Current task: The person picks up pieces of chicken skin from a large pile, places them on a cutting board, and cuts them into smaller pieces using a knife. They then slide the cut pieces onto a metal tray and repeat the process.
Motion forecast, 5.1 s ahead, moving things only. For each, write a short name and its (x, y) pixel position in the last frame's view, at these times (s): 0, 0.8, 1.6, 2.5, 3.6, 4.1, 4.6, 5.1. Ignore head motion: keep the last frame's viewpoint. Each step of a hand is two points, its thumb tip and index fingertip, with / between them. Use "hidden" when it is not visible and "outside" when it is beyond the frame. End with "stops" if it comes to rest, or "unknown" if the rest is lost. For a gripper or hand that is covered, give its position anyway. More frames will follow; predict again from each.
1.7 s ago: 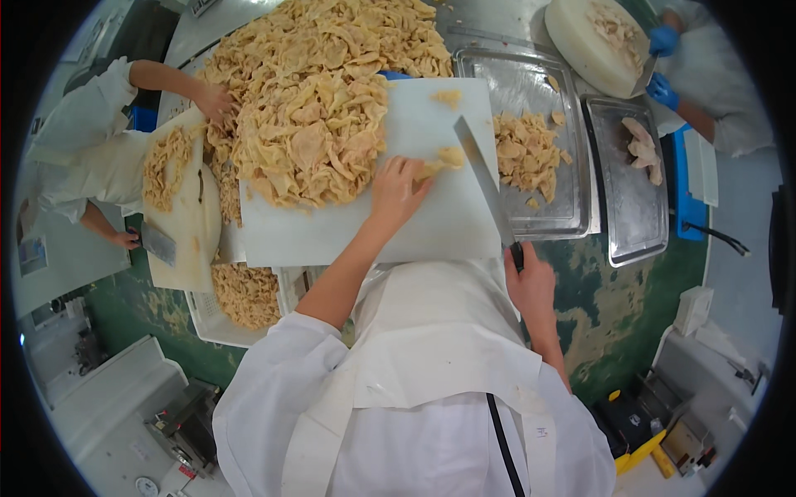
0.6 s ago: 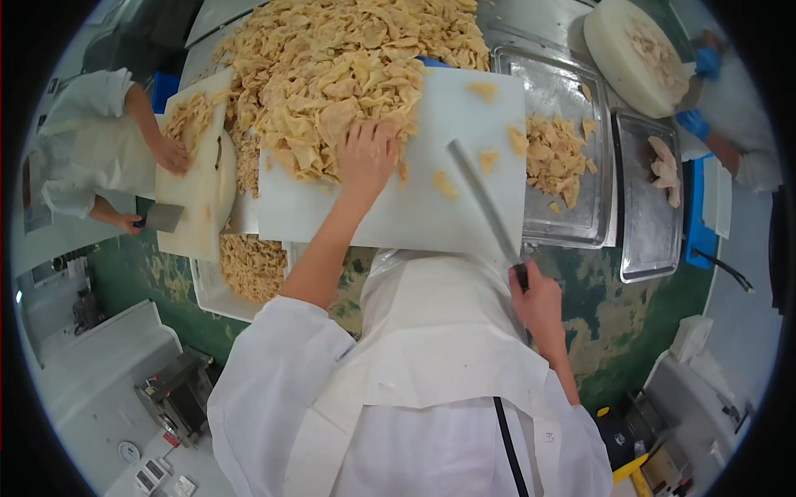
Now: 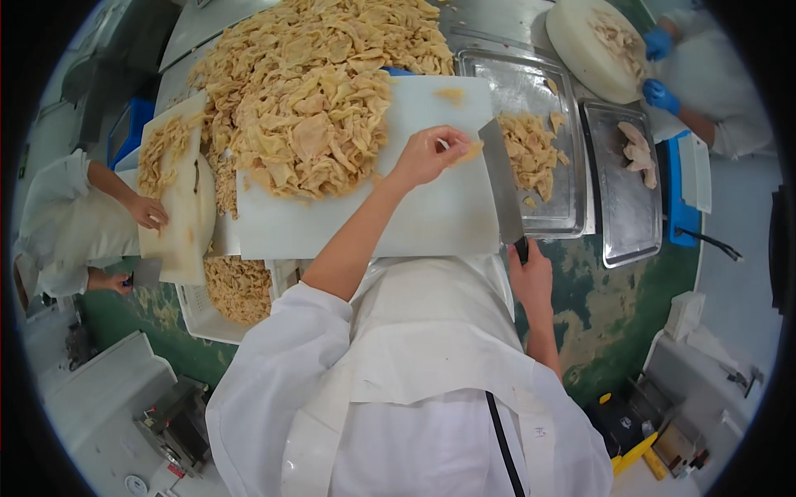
black-handled cleaver: (504, 193) (482, 207) (469, 200) (499, 188) hidden (510, 192) (490, 191) (455, 214)
piece of chicken skin: (469, 152) (442, 178) hidden hidden hidden hidden hidden hidden
piece of chicken skin: hidden hidden hidden (437, 139) (437, 176) hidden hidden hidden
piece of chicken skin: hidden hidden hidden hidden (400, 122) (460, 151) (439, 167) (470, 160)
left hand: (465, 147)/(465, 143) (417, 188)/(415, 184) (383, 127)/(376, 118) (449, 129)/(446, 116) (393, 138)/(391, 126) (444, 165)/(441, 157) (425, 176)/(422, 170) (391, 111)/(388, 105)
right hand: (513, 246)/(520, 248) (495, 265)/(505, 266) (497, 257)/(504, 257) (510, 242)/(517, 245) unknown

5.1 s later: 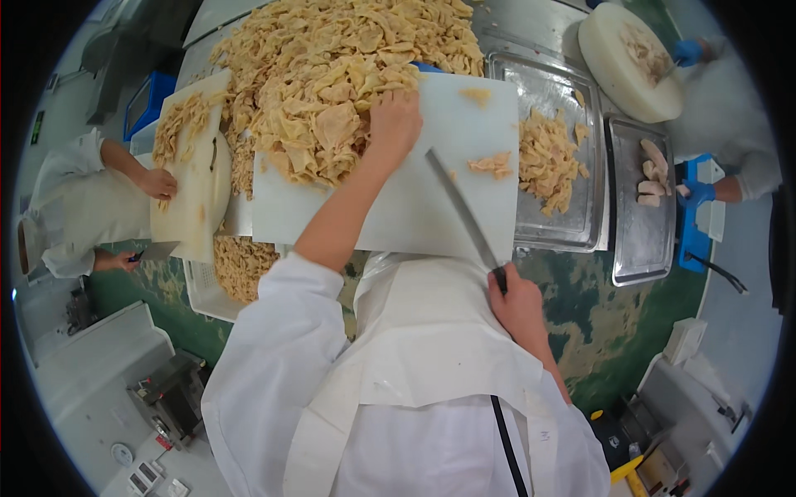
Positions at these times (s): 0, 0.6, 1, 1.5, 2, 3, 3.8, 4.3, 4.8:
black-handled cleaver: (470, 217) (522, 203) (504, 195) (497, 209) (529, 198) (511, 192) (548, 198) (518, 206) (552, 218)
piece of chicken skin: hidden (477, 159) (472, 173) (465, 177) hidden hidden hidden hidden hidden
piece of chicken skin: hidden hidden hidden hidden hidden (473, 172) (512, 159) (499, 168) hidden
left hand: (415, 107)/(412, 100) (448, 175)/(449, 169) (446, 178)/(448, 173) (399, 122)/(396, 114) (424, 122)/(425, 117) (442, 189)/(443, 183) (498, 169)/(501, 159) (484, 172)/(487, 168) (455, 164)/(452, 144)
right hand: (494, 274)/(504, 276) (525, 260)/(531, 263) (518, 257)/(527, 260) (511, 271)/(520, 275) (532, 257)/(538, 261) (521, 257)/(529, 260) (548, 256)/(554, 266) (520, 265)/(526, 272) (543, 278)/(547, 285)

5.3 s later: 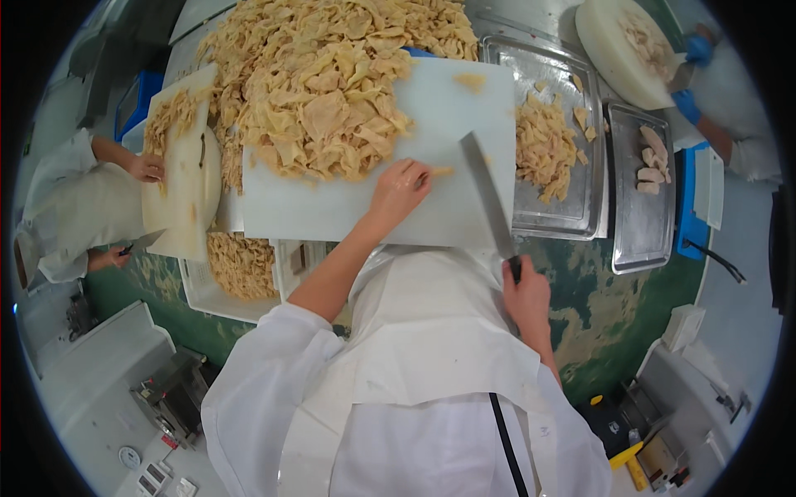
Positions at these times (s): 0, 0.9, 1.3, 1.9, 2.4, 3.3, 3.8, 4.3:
black-handled cleaver: (491, 204) (533, 185) (525, 190) (505, 183) (502, 185) (506, 192) (490, 198) (535, 186)
piece of chicken skin: hidden (451, 131) (470, 142) (477, 144) hidden hidden hidden hidden
piece of chicken skin: hidden hidden hidden hidden (469, 141) (463, 146) (488, 143) hidden
piece of chicken skin: hidden hidden hidden hidden hidden (421, 126) (420, 125) (474, 148)
left hand: (428, 177)/(427, 172) (461, 116)/(458, 108) (446, 156)/(444, 141) (414, 133)/(415, 125) (456, 146)/(462, 139) (451, 154)/(452, 150) (414, 139)/(419, 129) (466, 155)/(464, 141)
right hand: (506, 263)/(515, 264) (533, 244)/(539, 250) (527, 246)/(533, 255) (515, 243)/(523, 244) (515, 246)/(524, 247) (517, 255)/(525, 259) (506, 263)/(516, 268) (535, 245)/(541, 249)

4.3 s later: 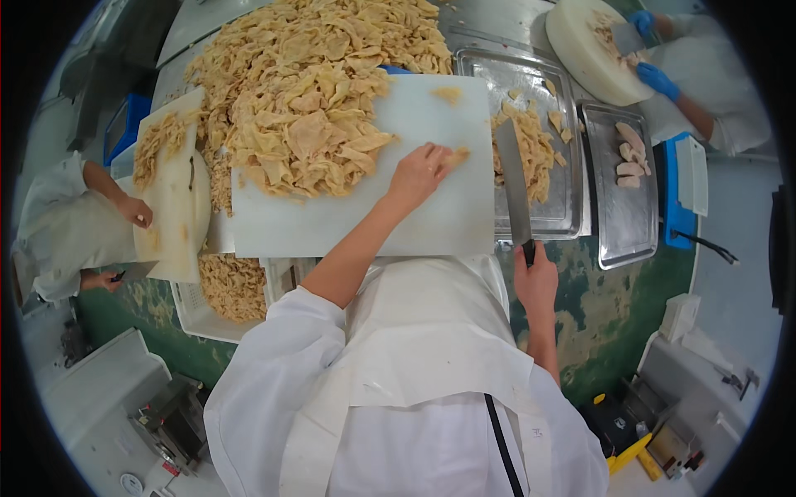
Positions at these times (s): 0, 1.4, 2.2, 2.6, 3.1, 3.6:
black-handled cleaver: (516, 190) (512, 186) (454, 201) (451, 205) (502, 193) (489, 194)
piece of chicken skin: hidden hidden hidden hidden (458, 164) (439, 168)
left hand: (447, 165)/(444, 152) (444, 165)/(443, 151) (402, 178)/(401, 173) (376, 132)/(377, 124) (455, 179)/(451, 155) (427, 183)/(426, 180)
right hand: (520, 247)/(527, 251) (519, 244)/(525, 247) (478, 257)/(488, 260) (477, 260)/(487, 260) (510, 250)/(517, 255) (501, 259)/(510, 264)

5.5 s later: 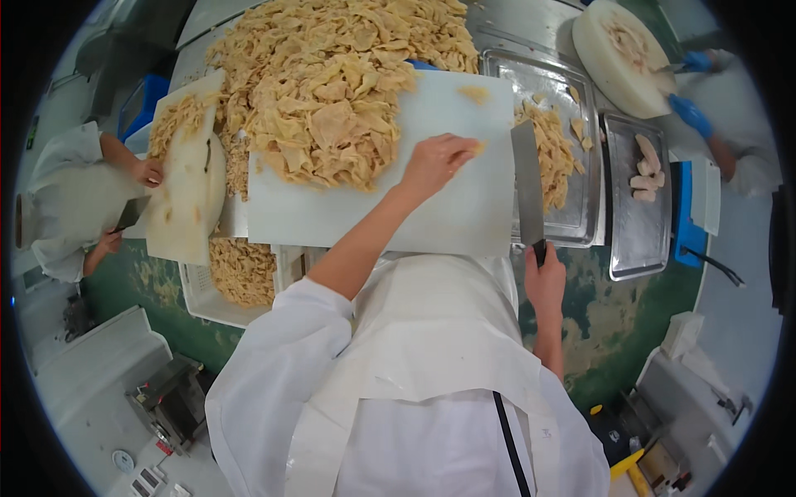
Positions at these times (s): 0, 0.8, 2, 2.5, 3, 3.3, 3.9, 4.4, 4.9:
black-handled cleaver: (530, 193) (518, 188) (487, 209) (513, 180) (518, 192) (490, 198) (500, 200) (509, 186) (522, 191)
piece of chicken skin: hidden hidden hidden (424, 125) (467, 154) (451, 160) (438, 165) hidden hidden
left hand: (469, 156)/(468, 143) (443, 163)/(443, 158) (423, 167)/(425, 156) (417, 128)/(419, 125) (448, 159)/(449, 145) (436, 171)/(435, 160) (434, 173)/(437, 169) (400, 134)/(403, 128) (472, 177)/(467, 158)
right hand: (530, 248)/(537, 246) (526, 249)/(535, 250) (513, 265)/(522, 266) (516, 240)/(525, 241) (522, 251)/(530, 255) (502, 257)/(511, 262) (518, 260)/(528, 266) (512, 244)/(521, 243) (526, 248)/(534, 251)

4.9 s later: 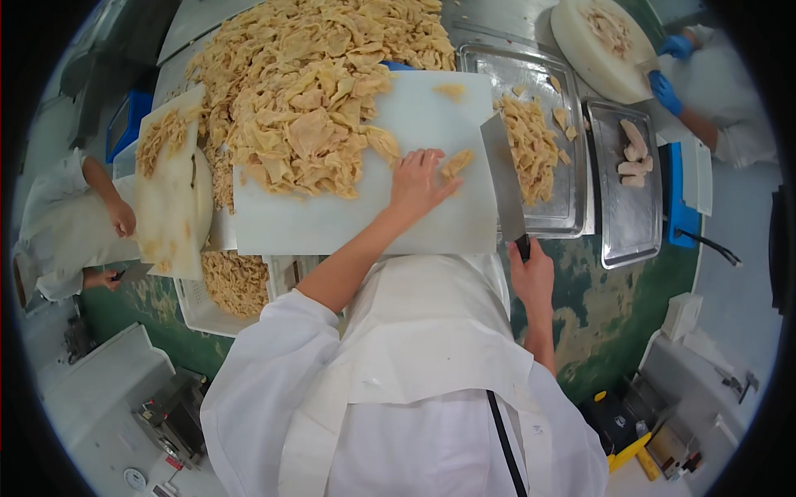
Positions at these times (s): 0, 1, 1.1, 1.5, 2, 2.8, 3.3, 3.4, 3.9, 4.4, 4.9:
black-handled cleaver: (505, 186) (470, 214) (474, 219) (491, 201) (485, 190) (475, 189) (441, 219) (449, 212) (507, 188) (485, 202) (466, 194)
piece of chicken skin: (456, 164) (445, 180) (445, 180) hidden hidden hidden hidden hidden hidden hidden hidden
piece of chicken skin: (383, 143) (383, 143) (383, 143) (430, 143) (443, 159) (434, 176) (462, 164) (462, 164) hidden hidden hidden
piece of chicken skin: hidden hidden hidden hidden hidden hidden hidden hidden (451, 160) (438, 160) (425, 169)
left hand: (454, 176)/(447, 157) (418, 195)/(419, 188) (398, 173)/(398, 164) (423, 147)/(425, 138) (431, 183)/(432, 161) (416, 192)/(417, 187) (360, 141)/(361, 132) (364, 140)/(363, 132) (444, 161)/(440, 150) (423, 179)/(422, 169) (413, 178)/(411, 174)
right hand: (513, 244)/(521, 246) (496, 272)/(508, 277) (499, 276)/(511, 281) (506, 257)/(515, 262) (503, 250)/(513, 257) (498, 255)/(507, 262) (476, 272)/(487, 272) (477, 267)/(488, 265) (513, 243)/(521, 251) (498, 260)/(508, 265) (486, 251)/(496, 254)

